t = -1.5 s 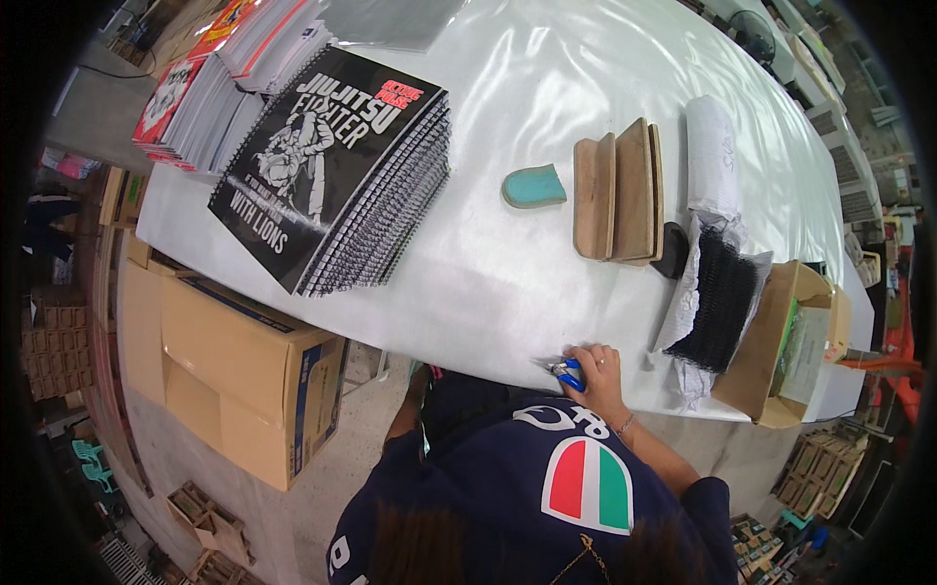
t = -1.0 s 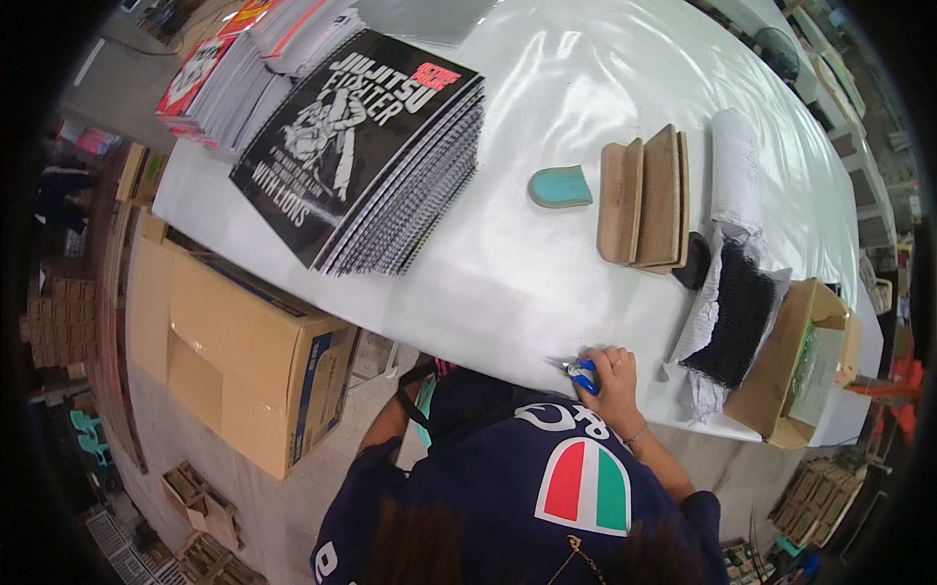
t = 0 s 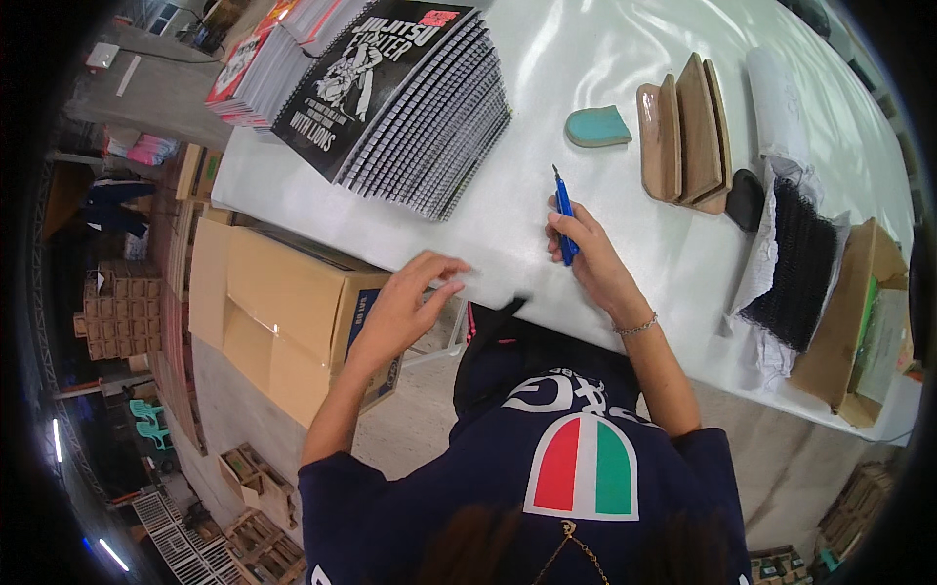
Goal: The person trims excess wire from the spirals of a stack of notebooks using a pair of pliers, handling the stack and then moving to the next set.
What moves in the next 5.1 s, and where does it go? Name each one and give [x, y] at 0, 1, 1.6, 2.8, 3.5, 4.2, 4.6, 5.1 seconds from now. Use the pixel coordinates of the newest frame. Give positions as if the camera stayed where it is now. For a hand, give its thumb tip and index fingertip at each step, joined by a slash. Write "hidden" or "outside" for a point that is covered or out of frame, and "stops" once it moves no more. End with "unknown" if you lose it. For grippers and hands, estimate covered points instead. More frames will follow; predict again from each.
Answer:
blue-handled cutting pliers: [564, 209] [466, 222] [464, 218] [436, 211] [469, 205] [497, 206] [453, 197] [445, 216]
stack of black spiral notebooks: [395, 105] [387, 98] [385, 96] [381, 102] [377, 111] [391, 109] [391, 98] [399, 98]
left hand: [455, 283]/[458, 268] [321, 166]/[336, 140] [340, 158]/[353, 133] [338, 161]/[356, 135] [339, 162]/[352, 136] [343, 166]/[352, 143] [346, 165]/[360, 141] [350, 168]/[364, 147]
right hand: [551, 215]/[543, 209] [470, 250]/[473, 202] [462, 245]/[470, 198] [431, 240]/[444, 191] [471, 228]/[484, 187] [486, 237]/[501, 194] [453, 232]/[464, 173] [442, 249]/[450, 195]

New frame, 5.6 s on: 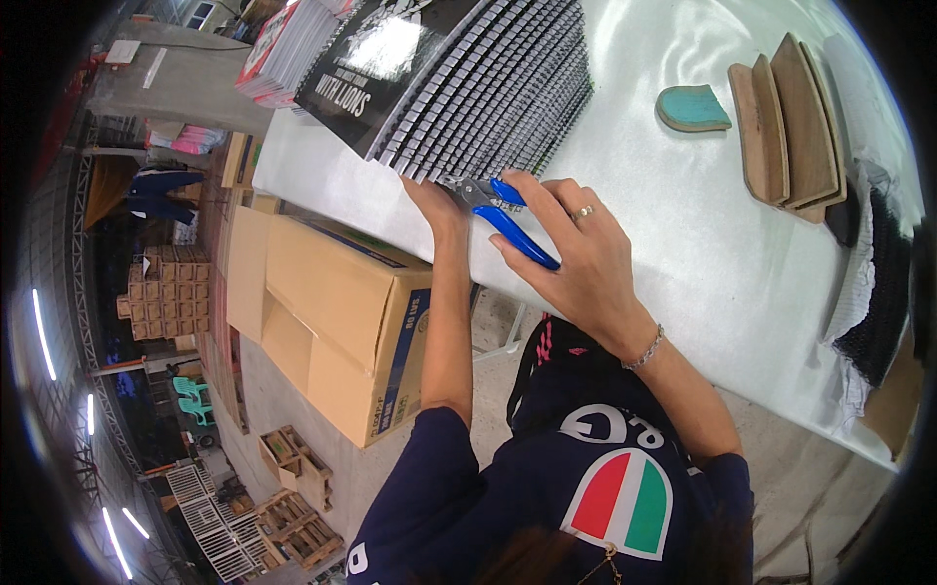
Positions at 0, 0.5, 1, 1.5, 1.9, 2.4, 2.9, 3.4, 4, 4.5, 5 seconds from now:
blue-handled cutting pliers: [496, 205] [512, 212] [499, 223] [515, 204] [503, 218] [508, 207] [528, 206] [505, 221] [522, 214] [526, 213] [534, 220]
stack of black spiral notebooks: [454, 76] [455, 78] [451, 86] [449, 90] [452, 90] [446, 92] [444, 93] [447, 96] [448, 96] stops
right hand: [503, 242]/[513, 173] [509, 250]/[524, 187] [499, 256]/[504, 207] [513, 238]/[525, 179] [504, 245]/[513, 200] [508, 238]/[523, 187] [517, 236]/[534, 189] [499, 245]/[507, 214] [513, 237]/[529, 202] [521, 238]/[539, 191] [524, 241]/[541, 209]

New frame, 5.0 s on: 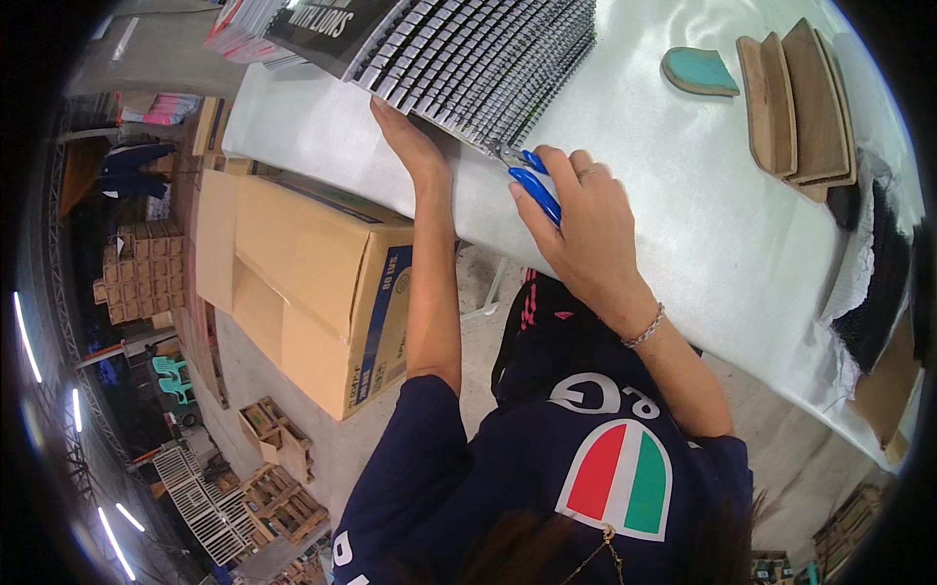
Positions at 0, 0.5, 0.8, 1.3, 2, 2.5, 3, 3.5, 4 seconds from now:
stack of black spiral notebooks: [442, 44] [446, 47] [448, 46] [447, 51] [456, 58] [457, 53] [458, 62] [454, 59] [462, 65]
right hand: [517, 193]/[536, 160] [511, 192]/[528, 164] [525, 189]/[543, 159] [520, 198]/[528, 199] [527, 195]/[542, 153] [520, 184]/[535, 193] [529, 191]/[544, 152] [529, 184]/[552, 171] [523, 190]/[548, 176]

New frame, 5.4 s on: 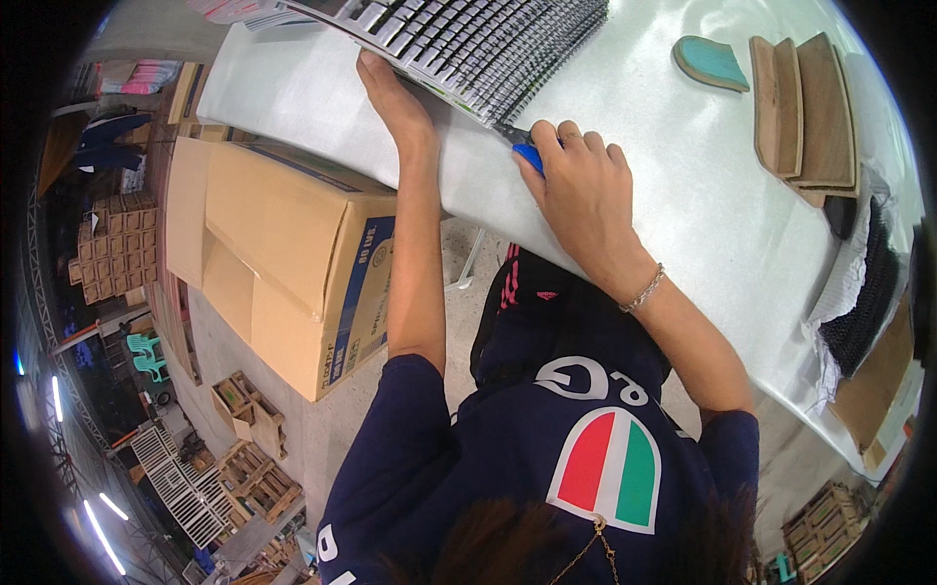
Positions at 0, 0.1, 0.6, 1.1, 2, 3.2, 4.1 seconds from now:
blue-handled cutting pliers: [530, 149] [534, 133] [543, 145] [550, 147] [561, 148] [572, 152] [769, 244]
stack of black spiral notebooks: [457, 31] [461, 27] [459, 25] [468, 26] [476, 24] [485, 21] outside
left hand: [360, 57]/[380, 37] [364, 55]/[384, 36] [371, 51]/[375, 31] [366, 57]/[385, 37] [369, 55]/[387, 36] [385, 50]/[382, 33] [479, 138]/[424, 100]
right hand: [515, 161]/[543, 147] [515, 142]/[553, 159] [530, 162]/[552, 137] [541, 164]/[558, 140] [522, 136]/[572, 162] [523, 134]/[571, 170] [766, 272]/[790, 237]

